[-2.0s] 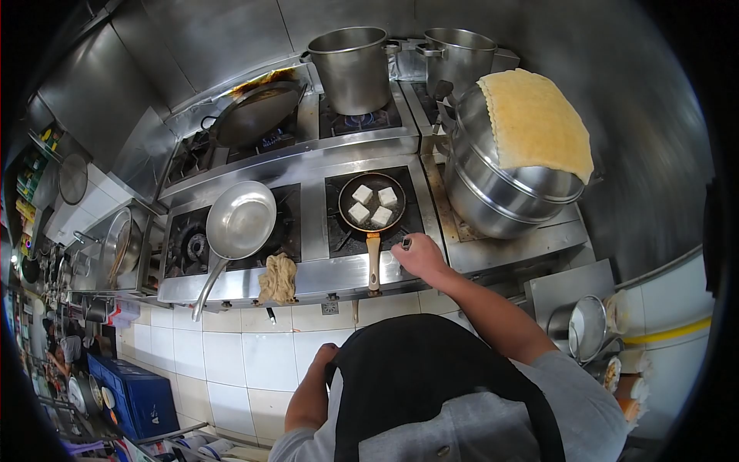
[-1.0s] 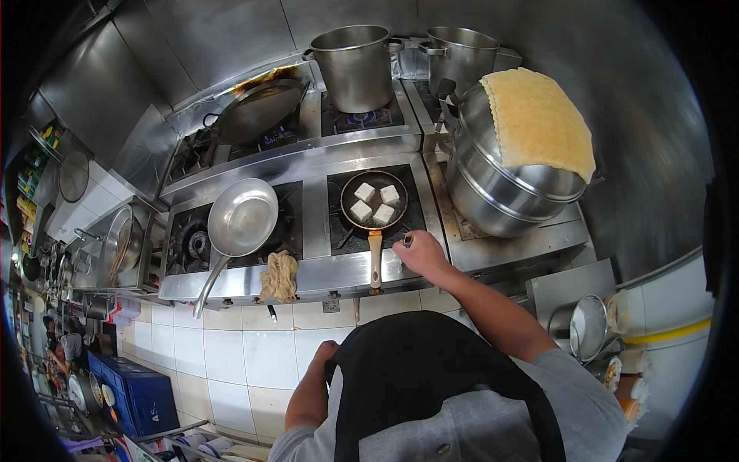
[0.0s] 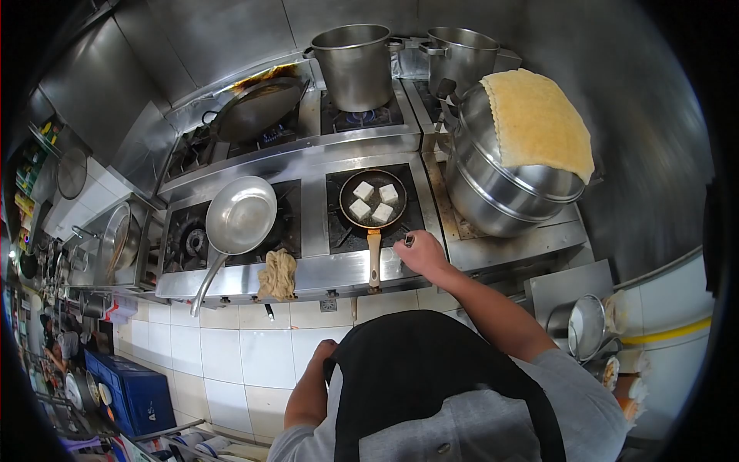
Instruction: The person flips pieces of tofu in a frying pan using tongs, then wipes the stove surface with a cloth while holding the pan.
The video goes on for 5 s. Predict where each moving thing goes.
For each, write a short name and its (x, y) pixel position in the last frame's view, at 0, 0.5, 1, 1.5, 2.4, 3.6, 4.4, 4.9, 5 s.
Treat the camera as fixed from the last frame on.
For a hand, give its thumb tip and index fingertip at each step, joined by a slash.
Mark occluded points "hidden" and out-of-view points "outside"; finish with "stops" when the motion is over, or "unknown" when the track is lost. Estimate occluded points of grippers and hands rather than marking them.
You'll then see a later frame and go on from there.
metal tongs: (409, 241) (409, 243) (410, 242) (409, 242) hidden hidden (405, 255) (455, 235) (435, 207)
left hand: (341, 345)/(338, 346) (340, 345)/(338, 347) (341, 345)/(338, 347) (341, 346)/(338, 347) (338, 346)/(334, 351) (333, 411)/(339, 415) (349, 403)/(347, 403) (335, 373)/(336, 378) (339, 376)/(339, 380)
right hand: (402, 245)/(409, 249) (402, 244)/(411, 250) (403, 246)/(410, 250) (403, 244)/(411, 250) (399, 246)/(405, 244) (372, 259)/(381, 252) (396, 258)/(407, 258) (442, 224)/(447, 224) (451, 203)/(451, 207)

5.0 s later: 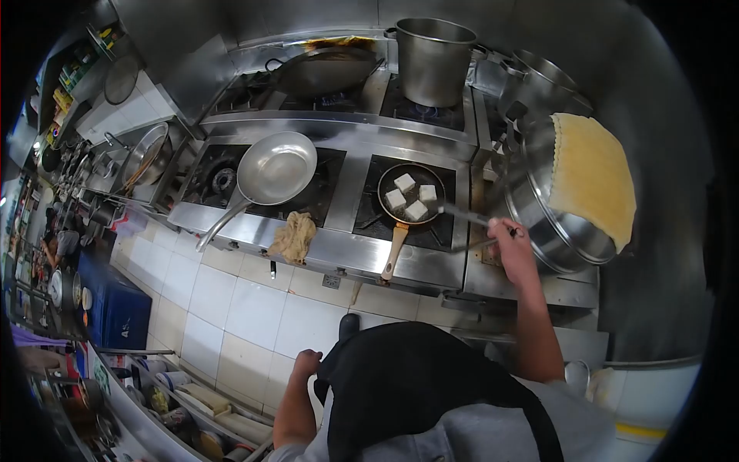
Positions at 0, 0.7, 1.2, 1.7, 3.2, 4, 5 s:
metal tongs: (472, 223) (427, 181) (422, 181) (420, 182) (410, 195) (414, 203) (423, 182)
left hand: (320, 354)/(318, 358) (287, 338)/(285, 341) (302, 336)/(300, 340) (301, 333)/(301, 337) (307, 327)/(305, 331) (300, 328)/(300, 331) (302, 335)/(298, 338)
right hand: (490, 226)/(487, 229) (445, 215)/(444, 210) (439, 210)/(439, 211) (434, 209)/(435, 211) (425, 224)/(426, 227) (419, 232)/(420, 234) (425, 205)/(423, 200)

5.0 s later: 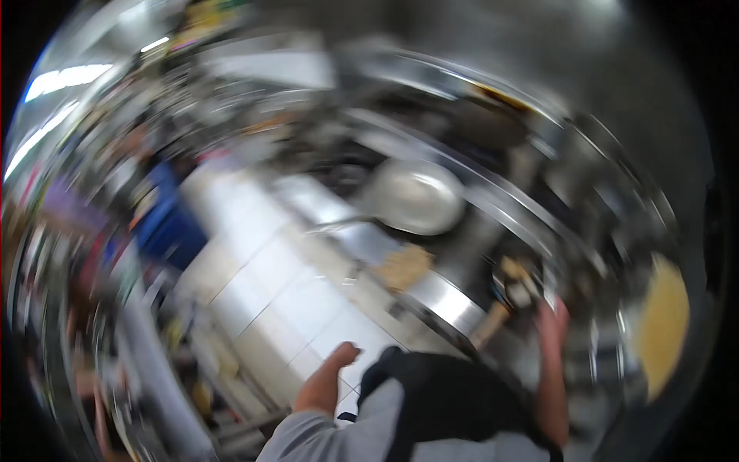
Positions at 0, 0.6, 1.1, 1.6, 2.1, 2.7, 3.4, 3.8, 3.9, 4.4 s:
metal tongs: (548, 281) (502, 271) (506, 275) (468, 260) (500, 275) (559, 306) (551, 262) (546, 258) (547, 258) (558, 296)
left hand: (360, 354)/(354, 354) (337, 410)/(338, 414) (354, 362)/(354, 366) (319, 355)/(315, 361) (358, 348)/(353, 351) (382, 326)/(376, 330) (364, 337)/(361, 339) (360, 340)/(357, 341) (361, 338)/(358, 340) (367, 339)/(366, 338)
right hand: (542, 302)/(541, 295) (513, 300)/(514, 303) (517, 311)/(519, 301) (474, 300)/(476, 296) (497, 327)/(497, 325) (550, 332)/(550, 334) (550, 288)/(551, 290) (545, 284)/(546, 286) (546, 285)/(547, 286) (554, 317)/(552, 321)

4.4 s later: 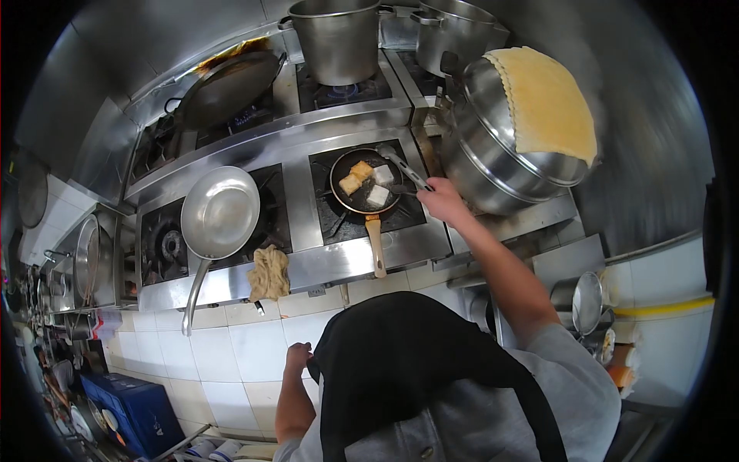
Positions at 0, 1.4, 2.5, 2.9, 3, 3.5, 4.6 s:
tofu cube: (382, 174) (379, 179) (396, 183) stops
left hand: (310, 348)/(309, 348) (310, 354)/(309, 352) (388, 251)/(387, 259) (378, 249)/(373, 256) (376, 250)/(371, 257) (365, 254)/(362, 261) (351, 270)/(350, 270)
right hand: (421, 193)/(424, 197) (425, 196)/(426, 198) (437, 190)/(441, 190) (441, 193)/(443, 193) (439, 193)/(441, 193) (422, 188)/(427, 187) (426, 195)/(429, 196)

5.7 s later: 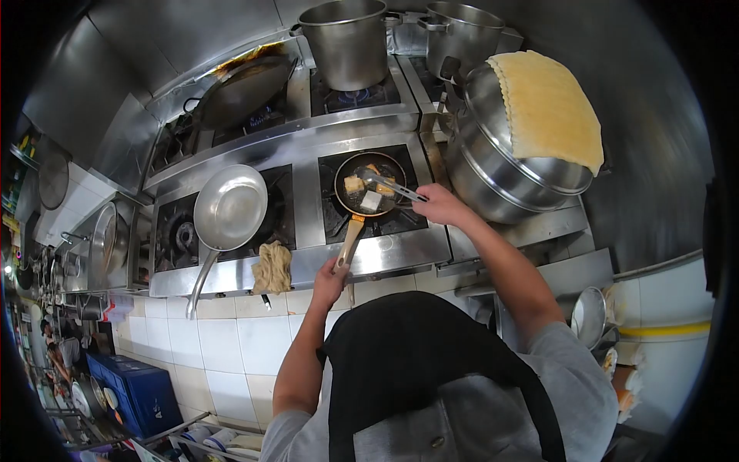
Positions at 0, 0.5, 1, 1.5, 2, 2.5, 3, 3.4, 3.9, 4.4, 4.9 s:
metal tongs: (393, 186) (394, 187) (385, 167) (356, 176) (356, 179) (388, 217) (380, 235) (377, 235) (421, 203) (421, 202) (412, 203)
left hand: (347, 267)/(346, 261) (346, 267)/(345, 261) (345, 267)/(343, 261) (345, 267)/(344, 261) (349, 267)/(347, 265) (346, 273)/(345, 270) (333, 296)/(334, 294) (326, 311)/(325, 312) (316, 339)/(317, 339) (323, 324)/(318, 324) (324, 317)/(323, 320)
right hand: (416, 206)/(419, 208) (418, 206)/(421, 206) (413, 191)/(416, 191) (387, 197)/(388, 194) (390, 199)/(390, 194) (425, 234)/(428, 226) (419, 247)/(419, 239) (416, 248)/(416, 241) (442, 243)/(444, 238) (440, 242)/(442, 237) (437, 242)/(438, 242)

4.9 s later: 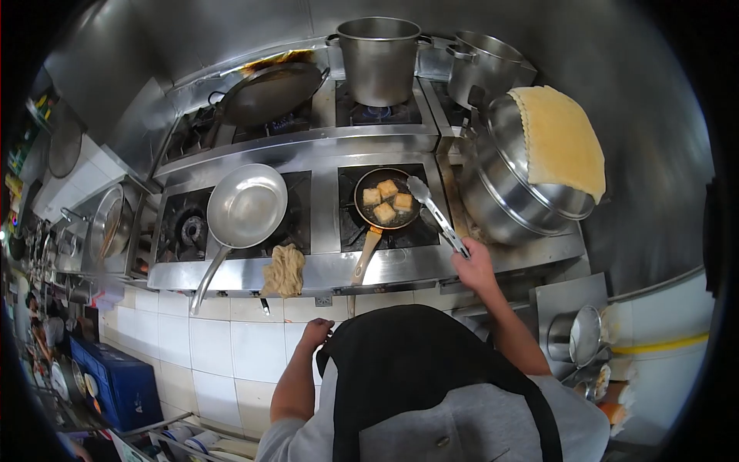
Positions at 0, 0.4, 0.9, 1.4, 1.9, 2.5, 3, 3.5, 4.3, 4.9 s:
metal tongs: (438, 216) (364, 228) (290, 425) outside hidden hidden hidden hidden hidden hidden
crumpled beige cloth: (284, 271) (284, 271) (284, 271) (284, 271) (284, 271) (284, 271) (284, 271) (284, 271) (288, 264) (302, 265)
left hand: (333, 323)/(330, 327) (307, 354)/(308, 361) outside outside unknown
right hand: (458, 254)/(458, 254) (400, 266)/(400, 267) (323, 413)/(320, 413) outside outside (377, 413)/(375, 405) (395, 369)/(397, 363) (437, 337)/(438, 335) (459, 361)/(458, 361) (531, 358)/(530, 358)

